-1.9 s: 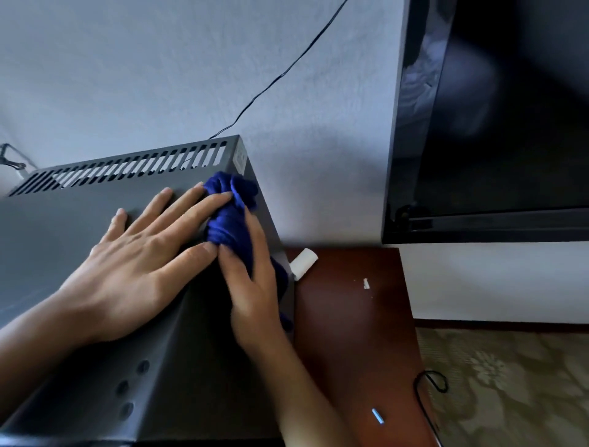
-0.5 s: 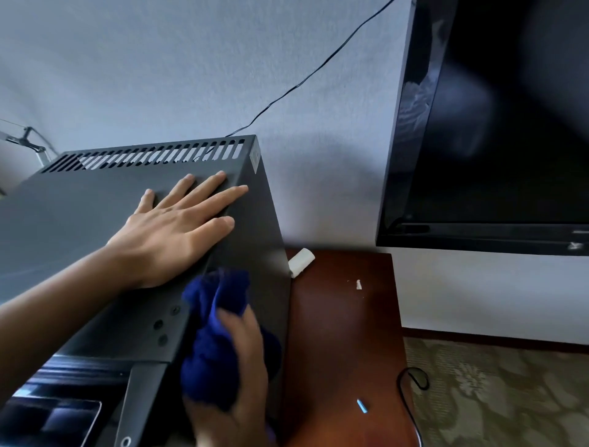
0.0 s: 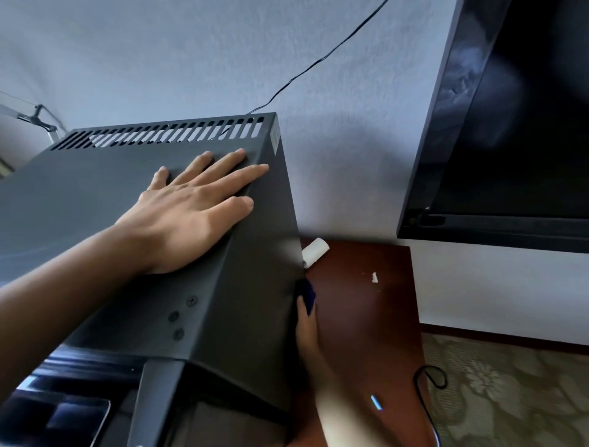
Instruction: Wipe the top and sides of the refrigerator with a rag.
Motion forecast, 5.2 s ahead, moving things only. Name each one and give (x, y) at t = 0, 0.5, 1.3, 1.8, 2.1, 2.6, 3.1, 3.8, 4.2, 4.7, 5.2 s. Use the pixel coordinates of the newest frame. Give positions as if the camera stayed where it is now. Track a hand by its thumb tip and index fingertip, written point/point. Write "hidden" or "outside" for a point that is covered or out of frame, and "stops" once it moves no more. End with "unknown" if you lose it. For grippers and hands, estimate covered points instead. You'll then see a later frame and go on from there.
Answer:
blue rag: (247, 361) (254, 388) outside hidden hidden outside outside outside outside outside outside
gray mini fridge door: (60, 419) (60, 419) outside outside outside outside outside outside (79, 438) (92, 428) (84, 425)
left hand: (245, 193)/(269, 159) (221, 206)/(241, 178) outside outside outside outside outside outside outside outside outside

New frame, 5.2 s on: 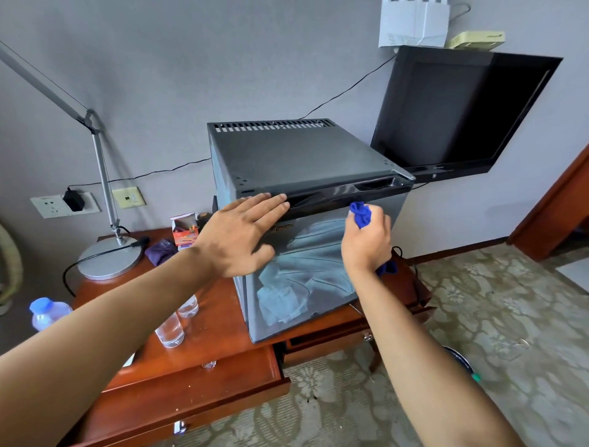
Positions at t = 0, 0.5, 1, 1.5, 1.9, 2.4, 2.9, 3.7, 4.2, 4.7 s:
blue rag: (363, 218) (295, 295) (363, 283) (390, 258) (342, 277) (348, 259) (382, 216) (407, 203) (367, 275) (400, 224)
left hand: (267, 244)/(284, 203) (261, 266)/(274, 223) (346, 292)/(350, 265) (395, 272)/(374, 229) (360, 278)/(332, 269) (355, 261)/(335, 256) (392, 213)/(369, 210) (414, 202)/(403, 196) (365, 277)/(353, 280) (411, 215)/(388, 219)
right hand: (353, 213)/(363, 213) (280, 263)/(289, 255) (369, 281)/(376, 248) (391, 263)/(390, 237) (366, 246)/(329, 230) (336, 213)/(299, 194) (321, 200)/(289, 186) (323, 204)/(295, 197) stops

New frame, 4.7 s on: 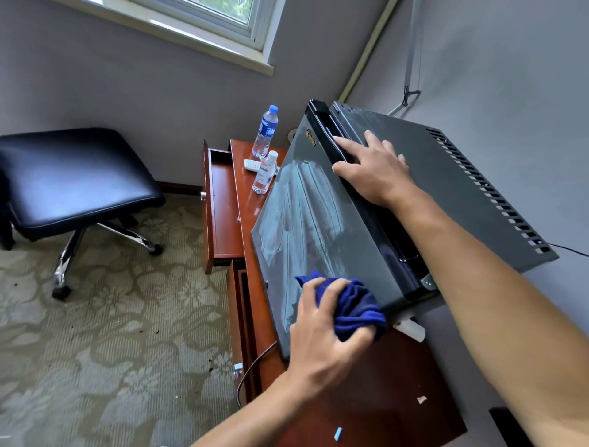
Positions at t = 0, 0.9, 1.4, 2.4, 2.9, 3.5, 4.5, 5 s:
blue rag: (350, 307) (283, 308) (312, 290) (321, 278) (267, 300) (345, 264) (355, 272) (305, 129)
left hand: (372, 331)/(354, 283) (291, 318)/(286, 301) (320, 298)/(316, 278) (328, 278)/(322, 265) (270, 305)/(265, 300) (356, 263)/(345, 249) (371, 284)/(356, 261) (314, 129)/(300, 128)
right hand: (338, 167)/(336, 137) (337, 167)/(336, 138) (338, 166)/(337, 136) (339, 166)/(337, 138) (338, 165)/(337, 137) (339, 165)/(337, 137) (338, 167)/(337, 137) (347, 144)/(338, 136)

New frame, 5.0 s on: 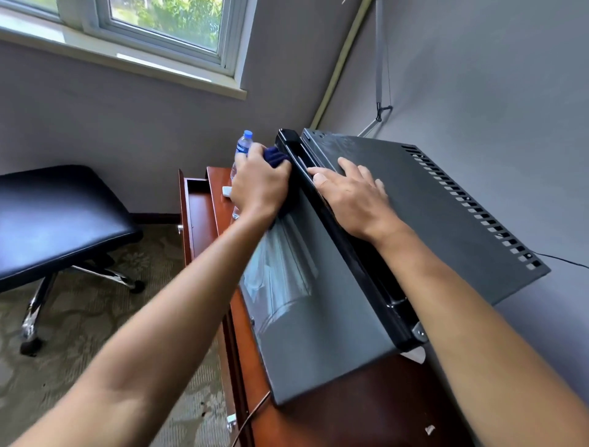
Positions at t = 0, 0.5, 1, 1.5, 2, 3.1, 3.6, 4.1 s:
blue rag: (274, 160) (333, 271) (272, 165) (278, 182) (297, 214) (290, 223) (272, 197) (295, 261)
left hand: (284, 160)/(270, 159) (353, 277)/(330, 264) (276, 153)/(266, 150) (287, 180)/(276, 174) (303, 208)/(292, 202) (294, 216)/(286, 209) (276, 190)/(266, 184) (300, 251)/(291, 243)

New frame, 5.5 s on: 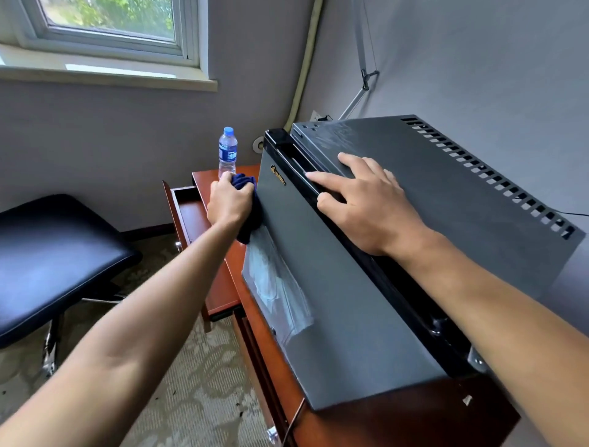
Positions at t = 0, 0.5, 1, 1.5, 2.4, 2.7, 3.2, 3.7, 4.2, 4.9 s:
blue rag: (246, 197) (339, 346) (248, 205) (341, 361) (305, 320) (314, 348) (251, 236) (308, 345) (251, 250) (247, 251)
left hand: (249, 183)/(241, 183) (342, 340)/(329, 323) (246, 190)/(241, 192) (343, 356)/(333, 335) (304, 307)/(296, 303) (314, 327)/(308, 325) (254, 221)/(246, 227) (306, 324)/(297, 319) (254, 239)/(246, 243) (251, 240)/(242, 242)

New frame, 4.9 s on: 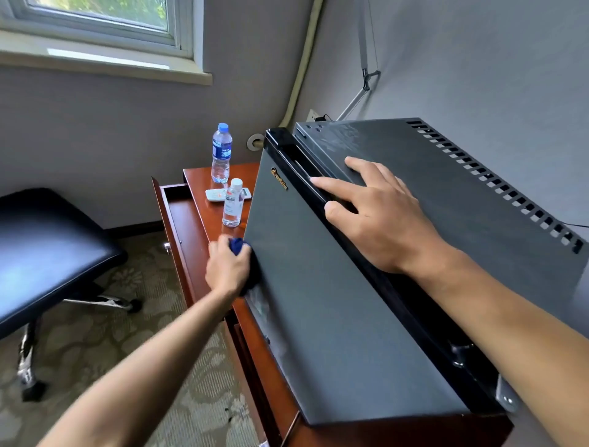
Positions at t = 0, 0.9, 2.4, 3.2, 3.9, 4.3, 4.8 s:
blue rag: (242, 256) (262, 311) (263, 340) (255, 329) (226, 259) (232, 284) (279, 382)
left hand: (246, 244)/(236, 247) (268, 310)/(258, 305) (281, 347)/(271, 327) (249, 320)/(253, 322) (244, 271)/(229, 261) (260, 317)/(255, 282) (261, 415)/(282, 367)

